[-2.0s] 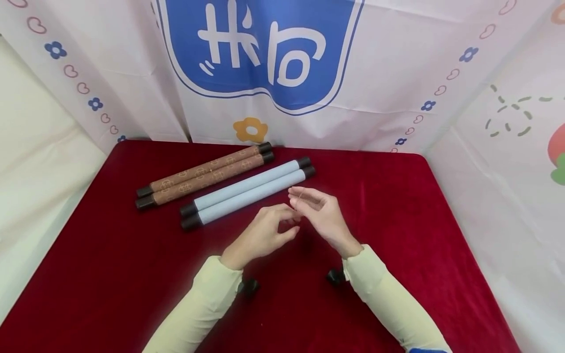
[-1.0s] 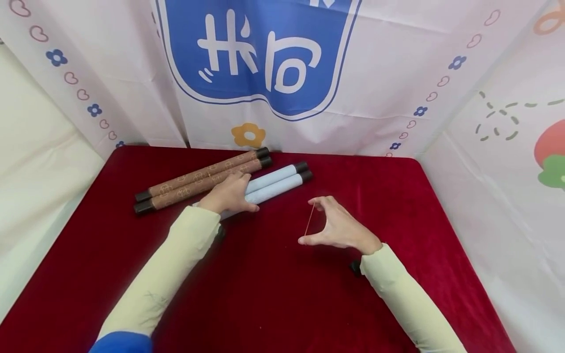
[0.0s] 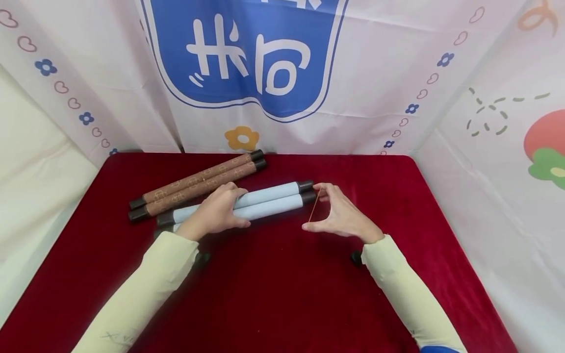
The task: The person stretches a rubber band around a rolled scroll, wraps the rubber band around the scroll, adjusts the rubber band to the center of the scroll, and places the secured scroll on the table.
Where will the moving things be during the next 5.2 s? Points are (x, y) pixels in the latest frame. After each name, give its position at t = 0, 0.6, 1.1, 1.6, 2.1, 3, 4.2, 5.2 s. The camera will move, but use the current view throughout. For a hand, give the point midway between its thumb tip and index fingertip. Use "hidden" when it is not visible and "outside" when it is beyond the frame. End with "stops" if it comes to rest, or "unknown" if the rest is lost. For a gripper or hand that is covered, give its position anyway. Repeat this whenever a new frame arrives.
light blue rolled scroll: (238, 210) (245, 221) (249, 223) (247, 225) (247, 225) (251, 225) (256, 223) (239, 199)
thin rubber band: (314, 206) (312, 195) (282, 213) (283, 212) (291, 208) (294, 205) (291, 206) (285, 200)
left hand: (240, 208) (243, 221) (250, 223) (251, 225) (250, 224) (256, 223) (282, 211) (264, 183)
right hand: (302, 206) (297, 196) (297, 198) (283, 212) (301, 216) (303, 221) (282, 215) (293, 229)

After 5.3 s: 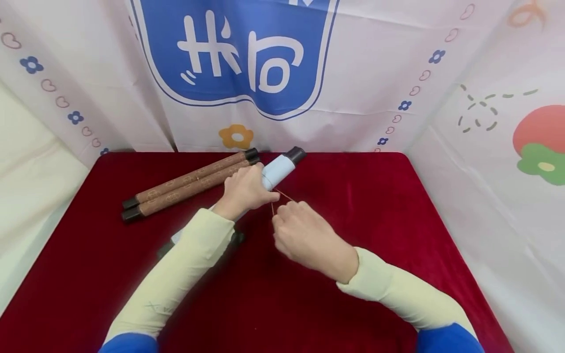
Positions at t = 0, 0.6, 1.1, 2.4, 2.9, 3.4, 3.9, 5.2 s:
light blue rolled scroll: (240, 199) (224, 212) (214, 255) (247, 229) stops
thin rubber band: (279, 199) (291, 192) (278, 205) (279, 220) (278, 216) (269, 218) (267, 221) (260, 227)
left hand: (264, 184) (245, 181) (247, 223) (287, 213) (280, 212) (268, 218) (270, 218) (273, 221)
right hand: (280, 229) (313, 200) (303, 219) (300, 187) stops

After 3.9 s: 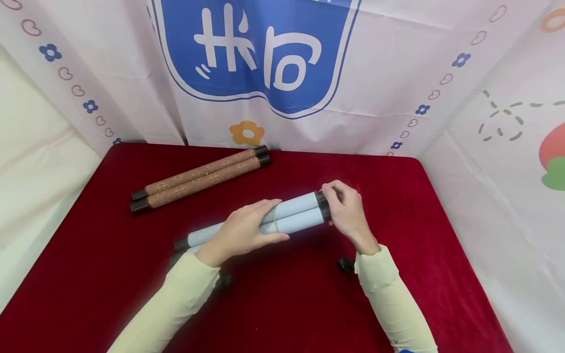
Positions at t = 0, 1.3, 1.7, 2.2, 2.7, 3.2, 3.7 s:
light blue rolled scroll: (256, 227) (256, 228) (256, 227) (255, 226) (257, 226) (255, 203) (255, 191)
thin rubber band: (275, 221) (268, 226) (260, 226) (257, 226) (259, 226) (262, 199) (265, 187)
left hand: (278, 218) (281, 222) (262, 227) (256, 229) (253, 229) (257, 206) (258, 194)
right hand: (312, 190) (314, 190) (313, 190) (313, 191) (312, 194) (326, 202) (312, 213)

